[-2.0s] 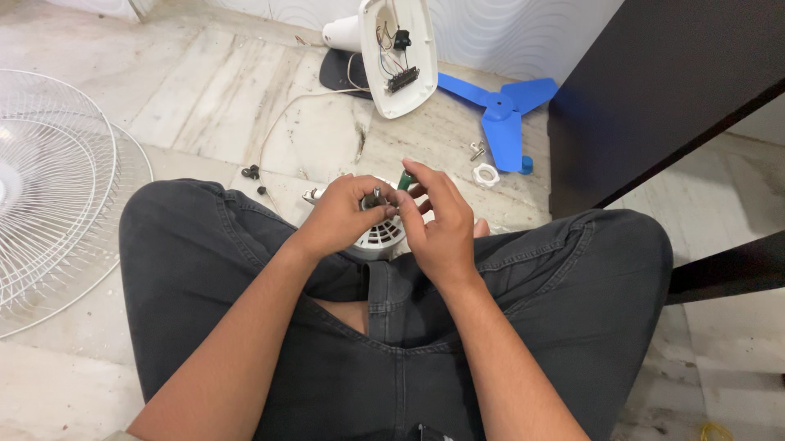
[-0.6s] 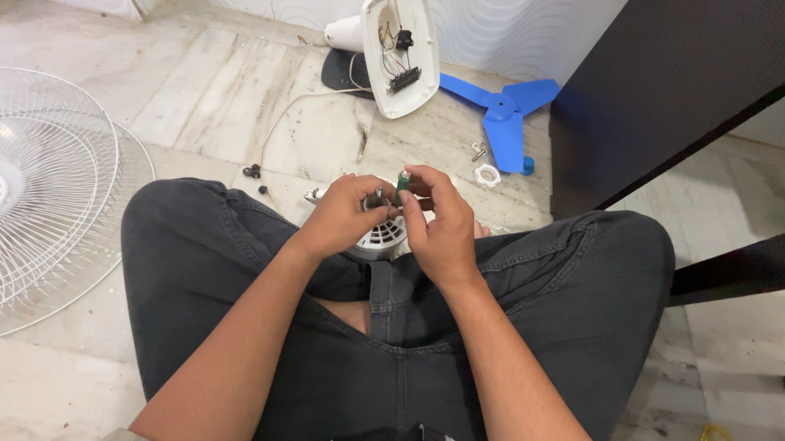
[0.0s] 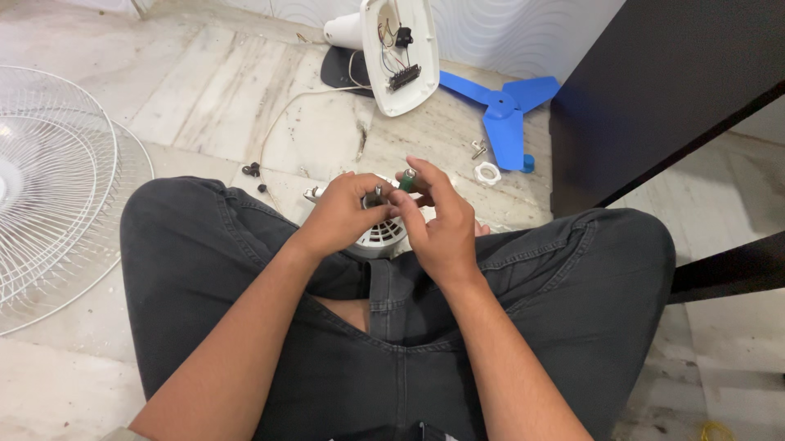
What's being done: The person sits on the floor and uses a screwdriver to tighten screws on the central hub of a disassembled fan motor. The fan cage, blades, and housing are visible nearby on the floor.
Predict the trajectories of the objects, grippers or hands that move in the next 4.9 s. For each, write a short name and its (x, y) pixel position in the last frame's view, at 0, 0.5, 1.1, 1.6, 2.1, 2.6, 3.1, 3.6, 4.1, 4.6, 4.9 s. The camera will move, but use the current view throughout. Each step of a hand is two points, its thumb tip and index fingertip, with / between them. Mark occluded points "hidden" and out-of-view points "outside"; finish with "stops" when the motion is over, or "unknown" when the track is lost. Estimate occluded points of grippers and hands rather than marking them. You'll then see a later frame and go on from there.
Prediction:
green-handled screwdriver: (406, 185) (406, 185) (412, 190) (423, 189) (398, 199) (400, 202) (399, 202) (395, 204) (399, 203) stops
left hand: (397, 211)/(397, 200) (393, 210)/(397, 197) (394, 214)/(394, 202) (380, 201)/(387, 169) (380, 206)/(389, 171) (380, 206)/(389, 166) (381, 207)/(392, 169) (382, 207)/(390, 171) (379, 207)/(391, 168) stops
right hand: (401, 193)/(408, 158) (401, 195)/(406, 159) (401, 193)/(408, 166) (407, 201)/(414, 145) (394, 216)/(397, 156) (395, 219)/(402, 153) (389, 213)/(402, 151) (397, 217)/(398, 153) stops

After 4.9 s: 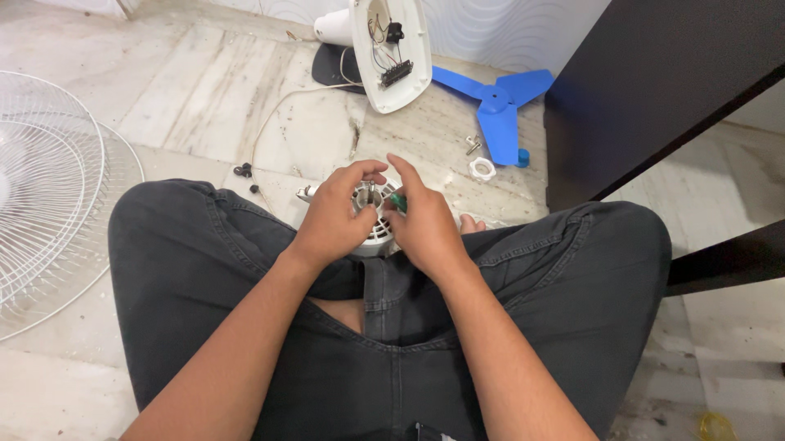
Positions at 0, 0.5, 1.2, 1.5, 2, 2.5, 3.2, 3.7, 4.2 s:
right hand: (391, 217)/(392, 157) (390, 215)/(390, 157) (388, 214)/(393, 165) (391, 216)/(396, 161) (389, 218)/(394, 163) (385, 214)/(395, 206) stops

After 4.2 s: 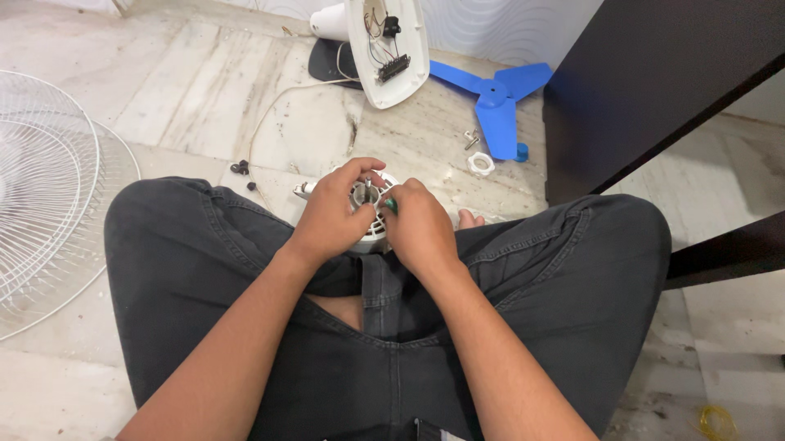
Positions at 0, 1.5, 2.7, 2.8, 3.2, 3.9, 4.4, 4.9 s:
green-handled screwdriver: (390, 203) (425, 190) (360, 98) (364, 96) (392, 124) (383, 130) (396, 149) (416, 134)
small metal screw: hidden (386, 183) (335, 107) (341, 105) (367, 125) (360, 123) (354, 121) hidden
left hand: (370, 201)/(382, 161) (381, 193)/(380, 171) (332, 105)/(331, 104) (335, 105)/(335, 104) (362, 124)/(361, 120) (353, 128)/(353, 128) (342, 116)/(350, 109) (344, 182)/(343, 173)
right hand: (384, 212)/(386, 202) (392, 183)/(387, 185) (338, 107)/(338, 110) (342, 108)/(343, 112) (369, 125)/(371, 129) (364, 121)/(365, 121) (382, 139)/(379, 133) (396, 132)/(389, 128)

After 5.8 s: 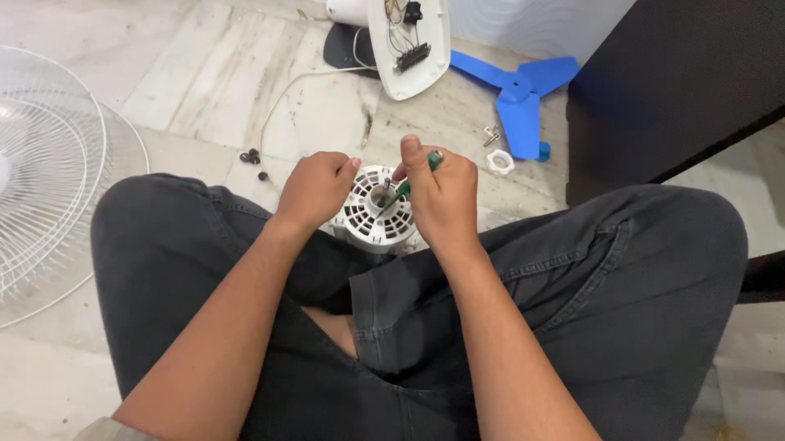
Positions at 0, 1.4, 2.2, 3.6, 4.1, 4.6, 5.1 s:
green-handled screwdriver: (407, 186) (415, 163) (399, 154) (401, 160) (400, 160) (410, 160) (396, 162)
white fan motor: (378, 208) (381, 202) (383, 191) stops
left hand: (356, 161)/(348, 180) (391, 206)/(395, 191) (382, 196)/(394, 183) (388, 191)/(391, 178) stops
right hand: (407, 145)/(401, 184) (384, 149)/(402, 183) (388, 170)/(392, 166) (393, 178)/(397, 146) (393, 175)/(397, 148) (392, 172)/(406, 145) (385, 170)/(389, 144)

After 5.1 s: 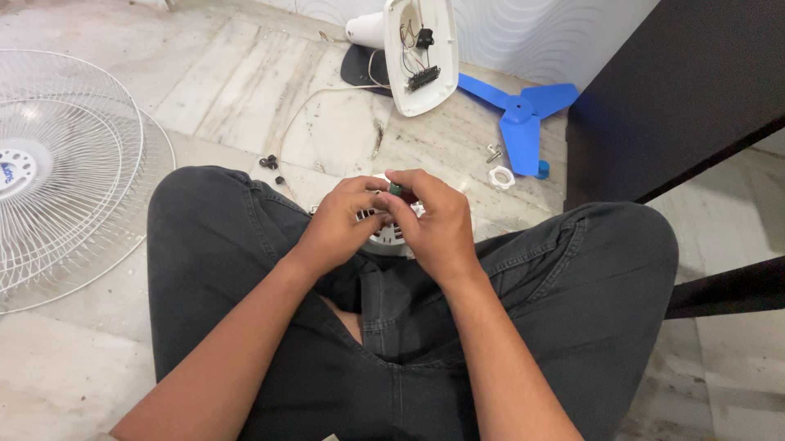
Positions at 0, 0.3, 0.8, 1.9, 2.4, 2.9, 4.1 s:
left hand: (388, 220)/(393, 203) (390, 222)/(389, 206) (393, 220)/(389, 200) (459, 362)/(450, 358) (451, 360)/(433, 369) (393, 215)/(392, 193) (394, 216)/(392, 203)
right hand: (385, 198)/(390, 175) (387, 202)/(383, 176) (388, 195)/(389, 173) (398, 189)/(400, 167) (396, 187)/(398, 165) (400, 188)/(399, 164) (390, 195)/(393, 172)

